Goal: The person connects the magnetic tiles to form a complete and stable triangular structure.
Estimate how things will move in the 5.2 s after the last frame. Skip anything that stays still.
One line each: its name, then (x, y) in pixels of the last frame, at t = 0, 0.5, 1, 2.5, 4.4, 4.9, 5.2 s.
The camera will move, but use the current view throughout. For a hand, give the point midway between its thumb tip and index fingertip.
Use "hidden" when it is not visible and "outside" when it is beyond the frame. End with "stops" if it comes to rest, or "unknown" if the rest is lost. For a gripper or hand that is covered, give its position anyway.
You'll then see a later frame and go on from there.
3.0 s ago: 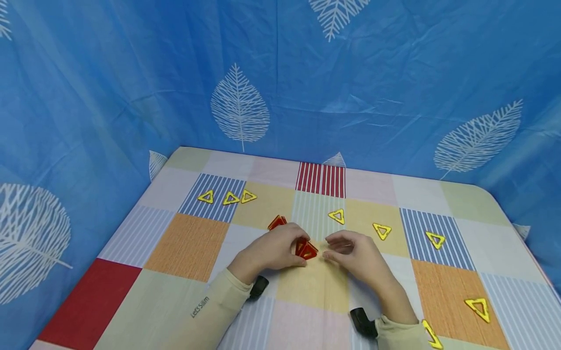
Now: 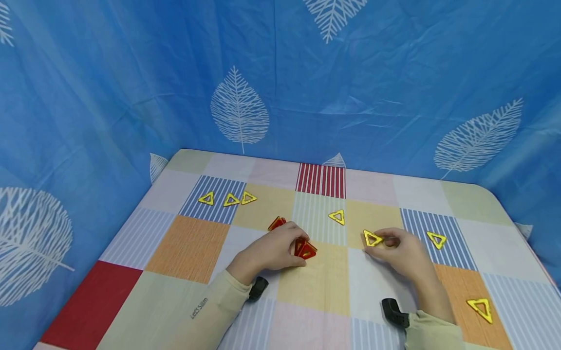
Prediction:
yellow and red triangular tile: (372, 239) (351, 249) (333, 259) (327, 270) stops
yellow and red triangular tile: (481, 308) (481, 308) (481, 308) (481, 308) (481, 311) (471, 303) (460, 289)
left hand: (310, 254) (310, 254) (307, 248) (328, 270) (326, 274) stops
right hand: (372, 244) (353, 256) (334, 268) (359, 258) (477, 301) (467, 301) unknown

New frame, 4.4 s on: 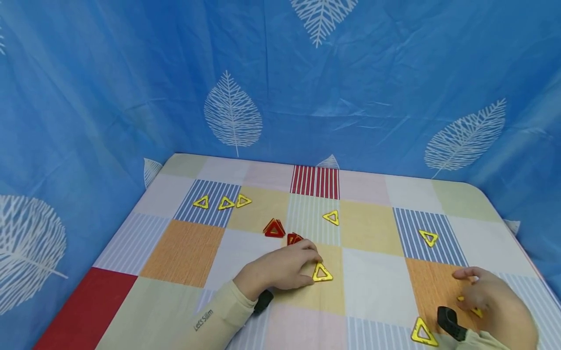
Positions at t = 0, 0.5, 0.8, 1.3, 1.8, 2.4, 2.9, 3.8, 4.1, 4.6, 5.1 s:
yellow and red triangular tile: (472, 305) (462, 298) (451, 285) (434, 264) (423, 260) (416, 269) (412, 269) (389, 256) (376, 256) (359, 260) (352, 263)

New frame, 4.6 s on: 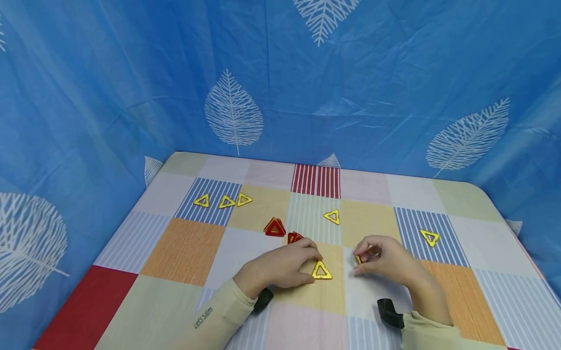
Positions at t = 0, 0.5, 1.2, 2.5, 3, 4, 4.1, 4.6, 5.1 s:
yellow and red triangular tile: (359, 261) (353, 264) (338, 265) (328, 268) stops
left hand: (321, 272) (321, 272) (320, 271) (319, 271) (319, 270) (240, 199) (234, 198) (225, 198) (207, 197)
right hand: (356, 266) (351, 268) (336, 269) (327, 275) stops

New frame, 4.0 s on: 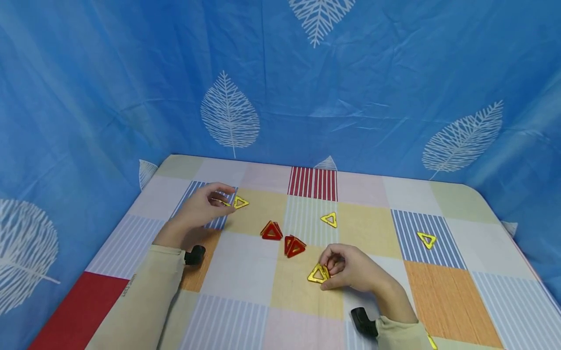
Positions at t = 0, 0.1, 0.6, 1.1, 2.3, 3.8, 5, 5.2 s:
yellow and red triangular tile: hidden hidden hidden (199, 203) (208, 210) (270, 231) (307, 264) (307, 266)
left hand: (236, 201) (230, 200) (221, 200) (203, 200) (213, 214) (281, 239) (313, 272) (312, 275)

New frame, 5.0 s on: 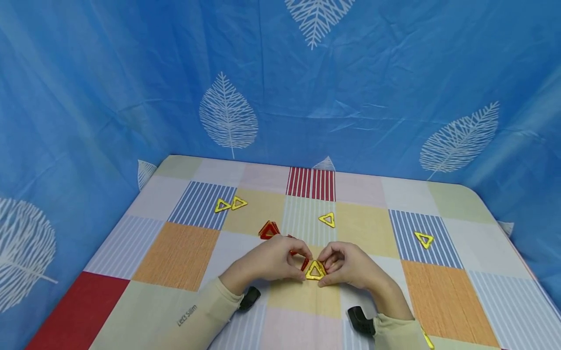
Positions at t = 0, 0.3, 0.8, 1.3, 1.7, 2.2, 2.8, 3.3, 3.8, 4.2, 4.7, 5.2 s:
yellow and red triangular tile: (305, 264) (304, 266) (305, 268) (306, 269) (306, 270) (307, 275) stops
yellow and red triangular tile: (328, 220) (328, 220) (328, 220) (328, 220) (328, 220) (328, 220) (328, 220) (328, 220) (328, 220) (327, 217) (328, 223) (328, 233)
right hand: (323, 276) (321, 277) (320, 279) (319, 280) (317, 278) (329, 269) (348, 241) (339, 224) (332, 216) (329, 218) (331, 226) (326, 243)

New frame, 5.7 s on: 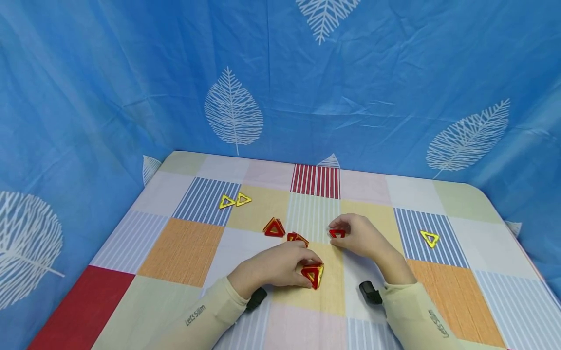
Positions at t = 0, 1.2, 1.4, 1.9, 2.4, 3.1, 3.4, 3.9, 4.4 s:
yellow and red triangular tile: (314, 277) (312, 270) (311, 270) (312, 269) (312, 269) (313, 266) (318, 260) (326, 248) (327, 246)
yellow and red triangular tile: (316, 268) (314, 260) (313, 260) (313, 260) (313, 259) (313, 259) (318, 254) (325, 242) (326, 240)
yellow and red triangular tile: (311, 275) (311, 269) (311, 269) (311, 268) (311, 268) (310, 264) (315, 258) (324, 246) (324, 244)
yellow and red triangular tile: (337, 233) (332, 256) (332, 259) (324, 263) (320, 264) (318, 262) (322, 258) (331, 245) (331, 242)
left hand: (319, 278) (317, 270) (316, 269) (316, 270) (316, 270) (311, 274) (302, 259) (256, 219) (227, 201)
right hand: (332, 236) (330, 261) (330, 264) (323, 268) (320, 267) (316, 267) (321, 259) (329, 247) (331, 244)

